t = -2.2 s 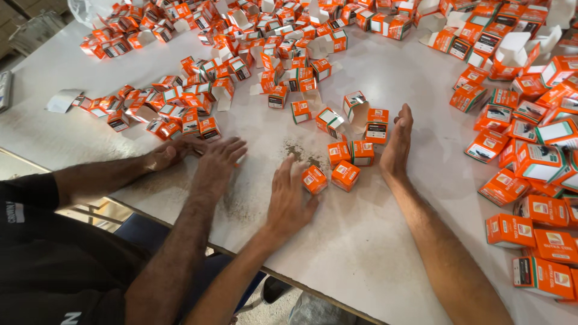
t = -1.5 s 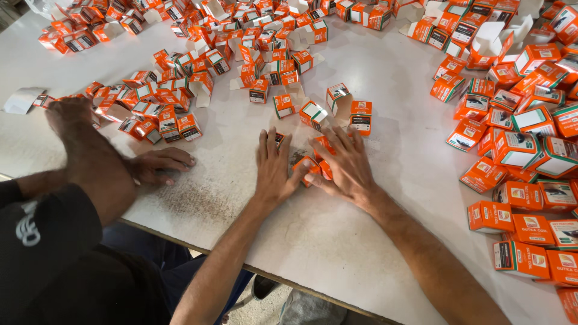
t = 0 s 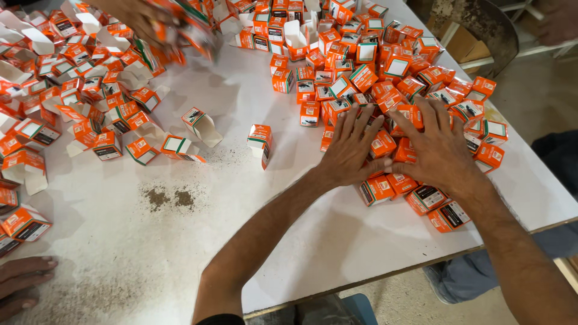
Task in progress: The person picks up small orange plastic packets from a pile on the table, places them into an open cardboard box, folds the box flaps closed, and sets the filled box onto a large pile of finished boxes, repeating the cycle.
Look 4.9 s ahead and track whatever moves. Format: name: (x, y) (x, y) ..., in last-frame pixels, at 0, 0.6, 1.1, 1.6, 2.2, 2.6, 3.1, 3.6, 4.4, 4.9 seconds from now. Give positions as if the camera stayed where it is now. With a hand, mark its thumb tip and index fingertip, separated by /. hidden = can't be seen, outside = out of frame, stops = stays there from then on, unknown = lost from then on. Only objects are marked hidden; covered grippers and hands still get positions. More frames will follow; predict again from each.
orange cardboard box: (260, 144) (251, 172) (228, 202) (257, 200) (278, 178) (281, 184) (272, 182) (271, 183) (272, 185) (276, 194)
orange plastic packet: hidden (206, 166) (206, 166) (206, 166) (229, 181) (262, 183) (259, 180) (262, 186) hidden hidden
left hand: (393, 163)/(380, 114) (259, 159)/(238, 136) (242, 201)/(214, 185) (245, 187)/(247, 193) (235, 192)/(234, 175) (271, 194)/(271, 181) (273, 185)/(270, 177) (267, 186)/(268, 177) (269, 184)/(272, 182) (279, 203)/(277, 180)
right hand: (386, 169)/(392, 112) (325, 190)/(323, 150) (227, 178)/(225, 123) (277, 203)/(260, 181) (291, 189)/(285, 162) (298, 198)/(279, 173) (284, 201)/(277, 171) (281, 202)/(285, 170) (287, 202)/(279, 184) (290, 200)/(288, 180)

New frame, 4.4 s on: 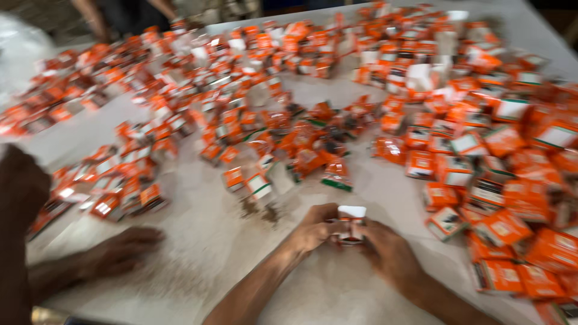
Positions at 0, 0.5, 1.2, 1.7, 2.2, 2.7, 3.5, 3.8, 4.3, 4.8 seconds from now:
orange cardboard box: (350, 227) (353, 238) (359, 228) (378, 212) hidden hidden hidden hidden hidden hidden
orange cardboard box: (234, 179) (234, 179) (234, 179) (234, 179) (234, 179) (234, 179) (369, 218) (367, 219) (364, 224) (370, 224)
orange plastic packet: (337, 172) (337, 172) (337, 172) (337, 172) (337, 172) (337, 172) (337, 172) (343, 175) (336, 185) (362, 218)
left hand: (348, 225)/(351, 223) (354, 249)/(358, 225) (352, 248)/(360, 237) (346, 241)/(345, 220) (325, 223)/(323, 209) (214, 180)/(205, 169) (362, 243)/(362, 220) (342, 180)/(354, 153) (340, 194)/(338, 179) (362, 237)/(369, 225)
right hand: (361, 249)/(359, 228) (365, 248)/(369, 227) (363, 241)/(373, 216) (389, 227)/(377, 201) (436, 184)/(459, 159) (371, 252)/(359, 223) (369, 236)/(366, 207) (366, 237)/(374, 211) (363, 243)/(369, 220) (371, 243)/(370, 224)

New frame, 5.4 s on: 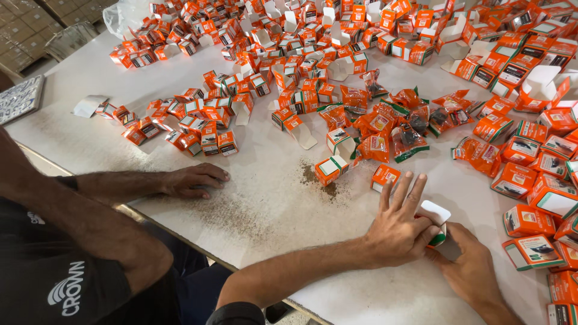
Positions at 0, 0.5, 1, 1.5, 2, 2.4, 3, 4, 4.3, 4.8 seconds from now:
orange cardboard box: (331, 170) (331, 170) (331, 170) (331, 170) (331, 170) (331, 170) (331, 170) (393, 207) (385, 220) (419, 224)
left hand: (436, 234)/(429, 226) (425, 225)/(417, 218) (410, 217)/(427, 221) (419, 231)/(437, 221) (419, 247)/(426, 236) (411, 249)/(427, 244) (414, 236)/(420, 218) (381, 225)/(380, 193) (364, 166)/(375, 136) (367, 147)/(381, 130)
right hand: (423, 250)/(435, 222) (421, 250)/(453, 216) (423, 249)/(430, 226) (418, 250)/(441, 237) (423, 251)/(448, 235) (421, 251)/(444, 221) (515, 215)/(535, 194) (405, 220)/(395, 213) (379, 224)/(389, 198) (423, 239)/(430, 208)

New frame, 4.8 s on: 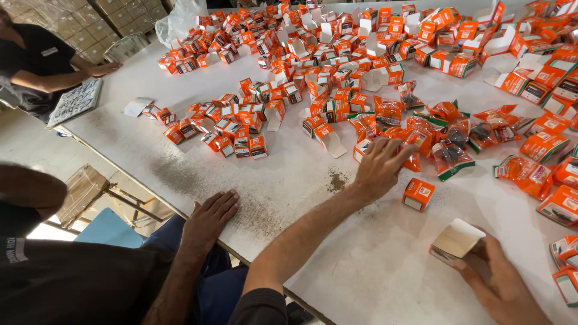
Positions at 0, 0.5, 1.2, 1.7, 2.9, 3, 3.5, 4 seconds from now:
orange cardboard box: (454, 244) (468, 254) (459, 242) (451, 247) (452, 253) (451, 252) (447, 250) hidden
closed orange box: (417, 194) (417, 194) (417, 194) (417, 194) (417, 194) (417, 194) (417, 194) (430, 208)
orange plastic packet: (408, 158) (462, 250) (457, 242) (450, 243) hidden hidden hidden hidden
left hand: (399, 159)/(416, 142) (460, 268)/(479, 268) (466, 259)/(459, 246) (449, 245)/(437, 239) (448, 265)/(456, 252) (446, 265)/(451, 254) (430, 266)/(447, 256) (422, 221)/(439, 195)
right hand: (457, 262)/(466, 229) (472, 281)/(473, 240) (455, 270)/(470, 233) (450, 270)/(471, 242) (450, 273)/(474, 257) (449, 273)/(472, 257) (460, 278)/(457, 264) (472, 266)/(488, 232)

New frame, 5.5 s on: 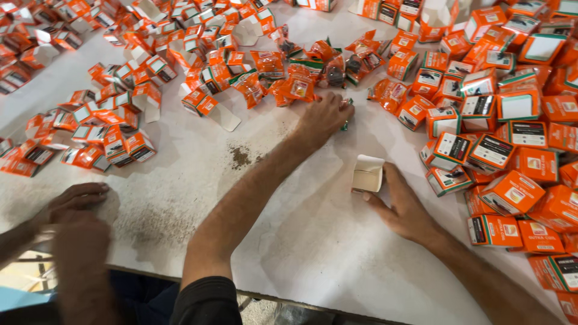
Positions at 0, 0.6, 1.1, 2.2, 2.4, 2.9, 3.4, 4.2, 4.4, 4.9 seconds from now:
orange cardboard box: (368, 175) (369, 180) (358, 175) (355, 177) (355, 184) (354, 182) (465, 102) hidden hidden hidden
orange cardboard box: (208, 106) (208, 106) (208, 106) (208, 106) (208, 106) (208, 106) (208, 106) (356, 179) stops
orange plastic packet: (344, 111) (359, 170) (361, 176) hidden hidden hidden hidden hidden hidden hidden
orange plastic packet: (304, 72) (304, 72) (304, 72) (304, 72) (304, 72) (304, 72) (304, 72) (312, 72) (310, 76) (346, 173)
left hand: (336, 117)/(347, 106) (357, 188)/(362, 180) (358, 182)/(359, 169) (354, 177)/(357, 165) (349, 201)/(357, 182) (348, 198)/(356, 187) (266, 124)/(244, 109) (322, 82)/(302, 58) (312, 91)/(306, 68) (341, 187)/(339, 191)
right hand: (365, 196)/(373, 167) (363, 197)/(367, 166) (358, 197)/(368, 165) (358, 195)/(365, 175) (360, 195)/(373, 174) (362, 198)/(364, 182) (432, 132)/(449, 119) (352, 195)/(363, 167) (353, 197)/(357, 171) (352, 204)/(355, 176)

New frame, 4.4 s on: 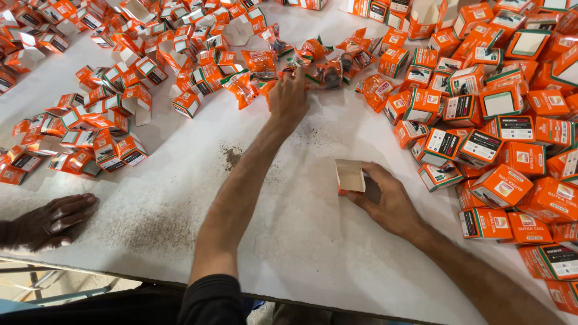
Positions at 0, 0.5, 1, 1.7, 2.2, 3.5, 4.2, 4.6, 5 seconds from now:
orange cardboard box: (350, 178) (352, 179) (351, 176) (349, 175) (349, 173) (353, 178) (375, 118) stops
orange cardboard box: (187, 104) (187, 104) (187, 104) (187, 104) (187, 104) (187, 104) (322, 160) (346, 174) (348, 174)
orange plastic packet: (303, 75) (341, 171) (348, 177) (348, 175) (346, 178) hidden hidden hidden hidden
orange plastic packet: (276, 93) (276, 93) (276, 93) (276, 93) (276, 93) (276, 93) (276, 93) (275, 91) (302, 139)
left hand: (305, 90)/(298, 67) (337, 186)/(335, 190) (342, 188)/(352, 170) (349, 174)/(344, 162) (338, 169)/(349, 166) (350, 205)/(352, 189) (313, 177)/(302, 160) (265, 113)/(291, 90) (312, 149)/(304, 128)
right hand: (348, 195)/(352, 169) (348, 202)/(350, 174) (350, 198)/(353, 168) (351, 196)/(367, 162) (355, 197)/(353, 172) (361, 195)/(357, 181) (348, 179)/(339, 171) (342, 192)/(347, 163) (347, 194)/(348, 166)

